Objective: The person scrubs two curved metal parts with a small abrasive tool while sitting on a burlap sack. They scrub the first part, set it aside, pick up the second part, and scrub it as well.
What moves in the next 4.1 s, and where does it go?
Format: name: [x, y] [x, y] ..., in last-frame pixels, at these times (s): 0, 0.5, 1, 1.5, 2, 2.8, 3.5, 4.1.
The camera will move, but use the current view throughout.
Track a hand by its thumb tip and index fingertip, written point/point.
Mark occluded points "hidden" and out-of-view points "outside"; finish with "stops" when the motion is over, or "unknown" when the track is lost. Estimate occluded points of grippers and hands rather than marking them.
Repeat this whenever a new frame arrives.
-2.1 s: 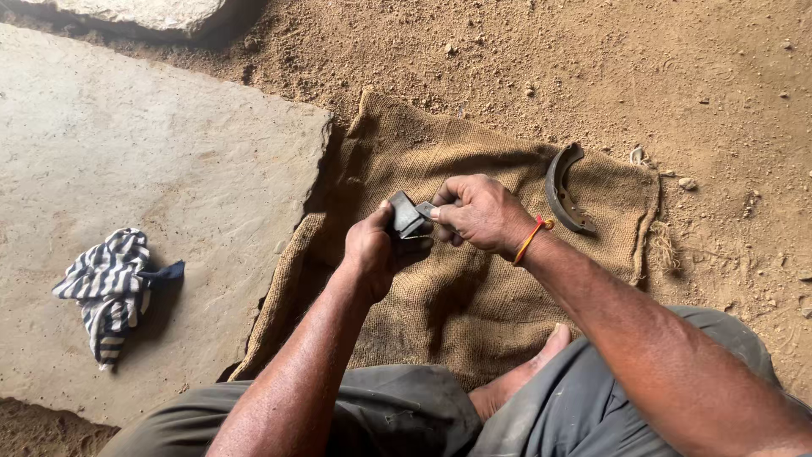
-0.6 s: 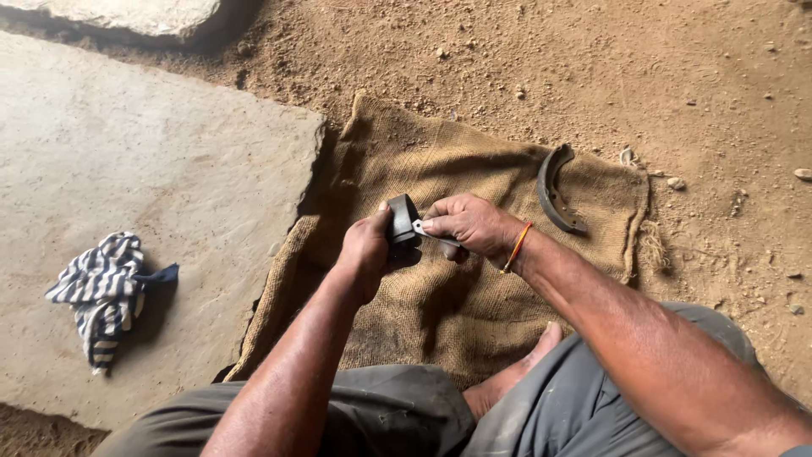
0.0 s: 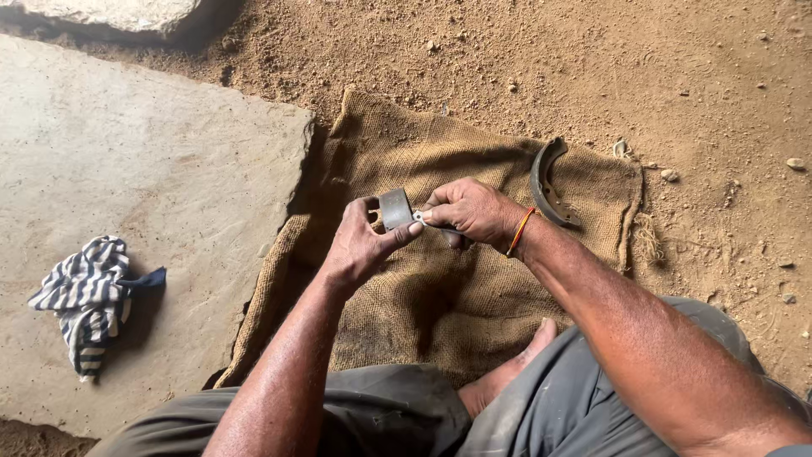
curved dark metal brake shoe: [395, 213] [400, 230] [406, 230] [413, 233] [417, 221] [420, 228] [413, 222] [424, 219]
small flat metal scraping blade: [428, 220] [429, 228] [427, 221] [434, 222] [436, 209] [445, 218] [436, 209] [447, 204]
left hand: [422, 227]/[373, 206] [425, 266]/[399, 181] [399, 233]/[387, 195] [390, 220]/[392, 205] [393, 215]/[386, 205] [392, 218]/[389, 211] [386, 212]/[389, 202] [405, 227]/[396, 222]
right hand: [424, 215]/[425, 224] [430, 225]/[433, 231] [427, 218]/[430, 224] [432, 219]/[440, 226] [438, 208]/[444, 218] [451, 219]/[454, 219] [438, 207]/[444, 216] [445, 204]/[458, 215]

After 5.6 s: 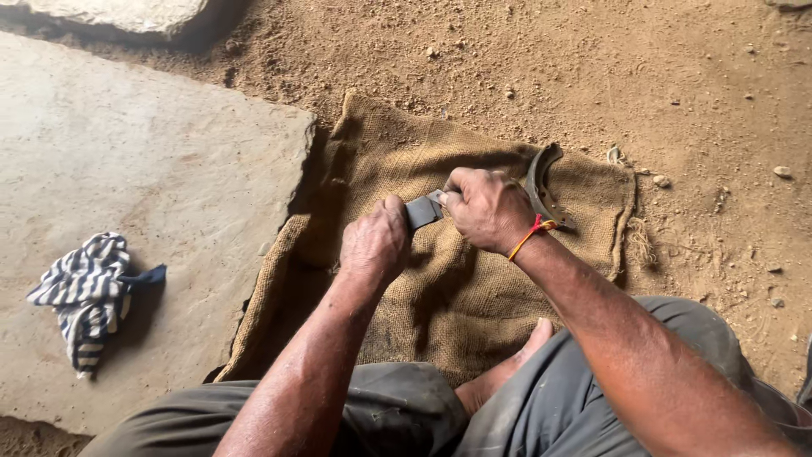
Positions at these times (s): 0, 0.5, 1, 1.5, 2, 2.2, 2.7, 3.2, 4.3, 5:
left hand: [393, 216]/[390, 222] [395, 222]/[384, 216] [398, 228]/[385, 218] [399, 229]/[386, 215] [398, 229]/[383, 216] [393, 219]/[383, 212] [389, 216]/[379, 215] [411, 228]/[385, 210] [410, 213]/[402, 199] [410, 211]/[405, 195]
right hand: [443, 196]/[454, 199] [448, 184]/[455, 184] [440, 186]/[443, 185] [444, 193]/[456, 202] [433, 188]/[451, 195] [440, 198]/[451, 200] [435, 185]/[443, 187] [430, 185]/[432, 183] [433, 188]/[439, 194] [435, 196]/[446, 204]

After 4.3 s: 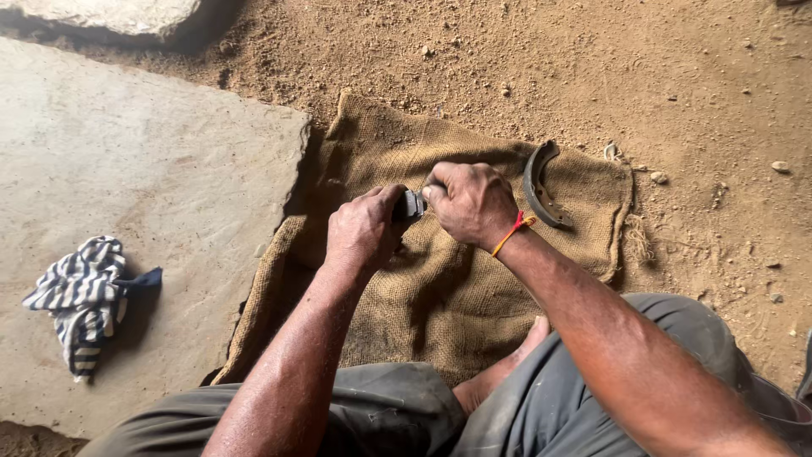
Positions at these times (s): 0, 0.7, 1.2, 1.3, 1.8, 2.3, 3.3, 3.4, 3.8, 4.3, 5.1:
small flat metal scraping blade: [424, 194] [426, 200] [426, 196] [426, 199] [424, 201] [429, 196] [427, 189] [431, 184] [421, 192] [441, 180] [427, 192]
left hand: [405, 212]/[397, 198] [406, 210]/[400, 194] [402, 212]/[396, 196] [404, 210]/[397, 195] [394, 199]/[397, 187] [405, 211]/[399, 196] [411, 213]/[402, 195] [412, 216]/[402, 198] [406, 211]/[398, 197] [414, 221]/[404, 191] [412, 215]/[404, 185]
right hand: [427, 187]/[434, 193] [430, 195]/[440, 202] [433, 191]/[440, 205] [434, 197]/[438, 202] [431, 199]/[444, 208] [434, 193]/[448, 203] [435, 181]/[443, 189] [435, 173]/[443, 182] [421, 187]/[434, 186] [446, 168]/[455, 179] [431, 193]/[435, 195]

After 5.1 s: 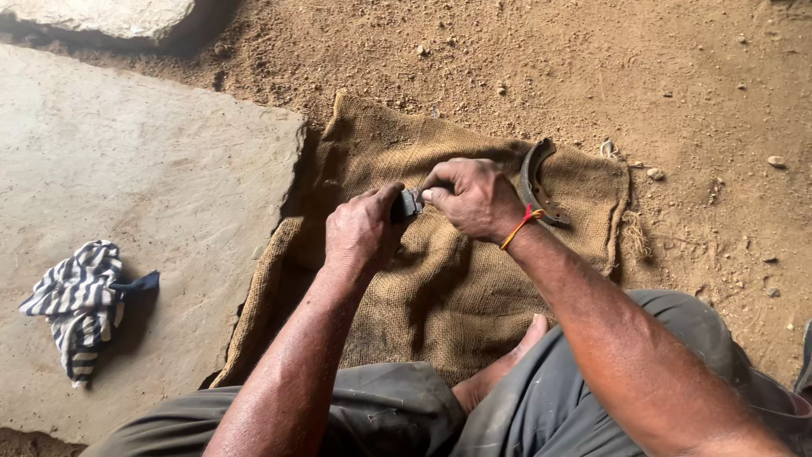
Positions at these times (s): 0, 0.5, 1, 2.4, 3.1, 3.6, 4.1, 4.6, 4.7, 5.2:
small flat metal scraping blade: [424, 193] [428, 197] [427, 199] [430, 188] [435, 180] [441, 178] [446, 173] [433, 177] [429, 187] [441, 174]
left hand: [409, 216]/[401, 186] [407, 213]/[403, 186] [411, 215]/[404, 185] [418, 226]/[390, 196] [431, 229]/[396, 198] [434, 237]/[400, 212] stops
right hand: [428, 193]/[432, 196] [430, 196]/[433, 197] [432, 199]/[436, 198] [437, 187]/[442, 192] [444, 178]/[435, 178] [445, 169]/[442, 170] [447, 169]/[448, 173] [439, 175]/[440, 176] [432, 189]/[438, 188] [441, 171]/[447, 171]

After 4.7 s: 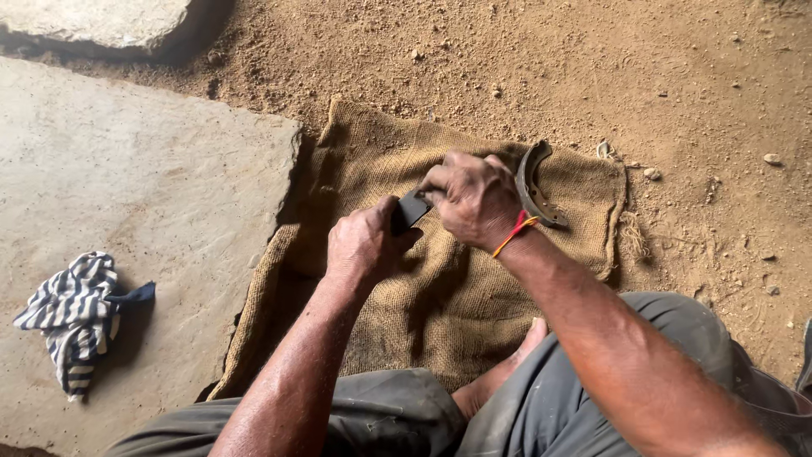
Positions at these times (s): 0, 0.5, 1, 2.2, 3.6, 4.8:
curved dark metal brake shoe: [407, 213] [412, 218] [411, 212] [405, 211] [401, 208] [307, 139]
small flat metal scraping blade: [424, 193] [435, 179] [430, 184] [438, 192] [429, 208] [439, 153]
left hand: [422, 239]/[393, 214] [424, 240]/[394, 218] [425, 234]/[393, 218] [424, 240]/[392, 210] [420, 234]/[392, 196] [346, 145]/[324, 144]
right hand: [427, 195]/[433, 194] [435, 176]/[441, 177] [438, 179]/[438, 184] [445, 195]/[447, 197] [438, 209]/[440, 206] [449, 155]/[444, 158]

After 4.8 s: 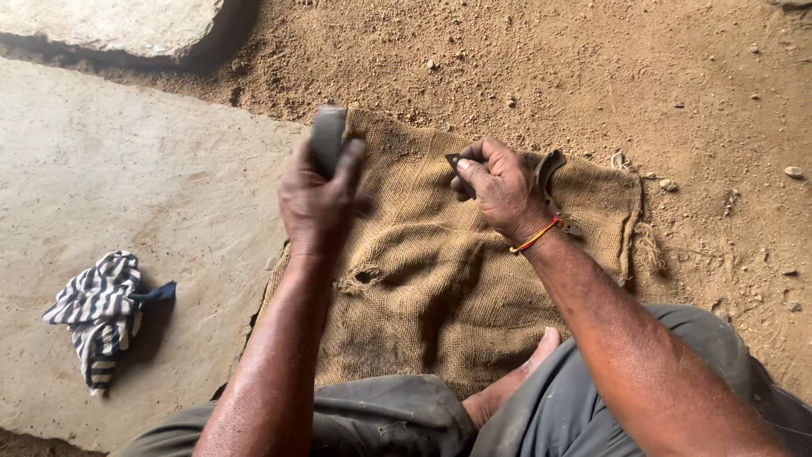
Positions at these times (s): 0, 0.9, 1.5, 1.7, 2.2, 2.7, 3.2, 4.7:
curved dark metal brake shoe: [327, 146] [386, 237] [402, 255] [405, 248] [400, 248] [396, 253] [399, 253] [410, 249]
small flat metal scraping blade: [455, 161] [423, 189] [416, 198] [431, 182] [426, 188] [401, 202] [422, 200] [465, 192]
left hand: [365, 152]/[344, 150] [361, 189]/[392, 198] [387, 197]/[416, 215] [391, 196]/[420, 214] [384, 200]/[414, 215] [386, 191]/[413, 211] [383, 193]/[405, 212] [440, 239]/[422, 216]
right hand: [465, 163]/[460, 166] [430, 187]/[425, 189] [427, 201]/[417, 196] [437, 181]/[426, 176] [427, 189]/[416, 186] [415, 206]/[402, 201] [422, 196]/[408, 199] [473, 194]/[466, 185]

